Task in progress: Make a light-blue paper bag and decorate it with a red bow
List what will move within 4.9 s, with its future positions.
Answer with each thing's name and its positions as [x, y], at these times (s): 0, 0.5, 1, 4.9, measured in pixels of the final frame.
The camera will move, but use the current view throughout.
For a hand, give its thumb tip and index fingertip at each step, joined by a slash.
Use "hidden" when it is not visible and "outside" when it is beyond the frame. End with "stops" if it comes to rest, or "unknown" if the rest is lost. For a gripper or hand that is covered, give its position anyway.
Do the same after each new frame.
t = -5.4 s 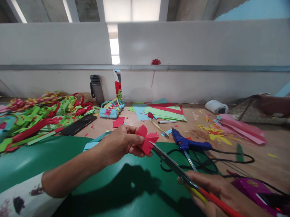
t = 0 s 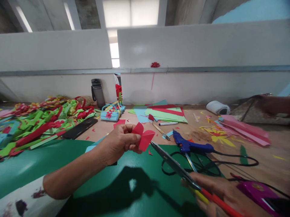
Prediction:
red paper flower cutout: [143, 136] [152, 147] [161, 177] [147, 133]
scissors with red and yellow handles: hidden [196, 158] [182, 154] [191, 177]
left hand: [146, 139]/[141, 139] [156, 154]/[150, 152] [172, 190]/[166, 182] [152, 135]/[152, 133]

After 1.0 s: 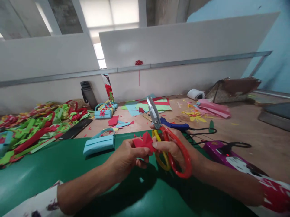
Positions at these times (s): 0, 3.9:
red paper flower cutout: [145, 143] [134, 118]
scissors with red and yellow handles: [158, 125] [170, 144]
left hand: [153, 150]/[150, 148] [137, 117]/[138, 118]
right hand: [153, 145]/[151, 133] [169, 151]/[162, 153]

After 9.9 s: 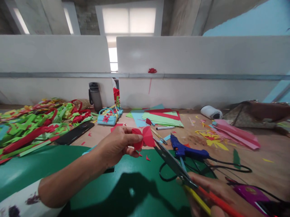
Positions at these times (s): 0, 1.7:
red paper flower cutout: [143, 137] [144, 143]
scissors with red and yellow handles: [186, 180] [189, 187]
left hand: [148, 138]/[142, 142] [148, 146]/[141, 150]
right hand: [199, 197]/[177, 199] [190, 206]/[180, 201]

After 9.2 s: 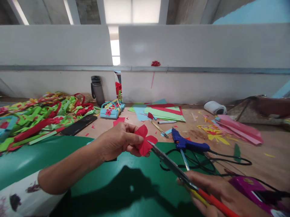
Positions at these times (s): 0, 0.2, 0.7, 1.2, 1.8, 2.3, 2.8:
right hand: [187, 191]/[177, 192] [188, 190]/[176, 187] [188, 194]/[178, 192] [189, 189]/[177, 194] [188, 195]/[179, 193] [188, 192]/[182, 196] [183, 194]/[179, 196]

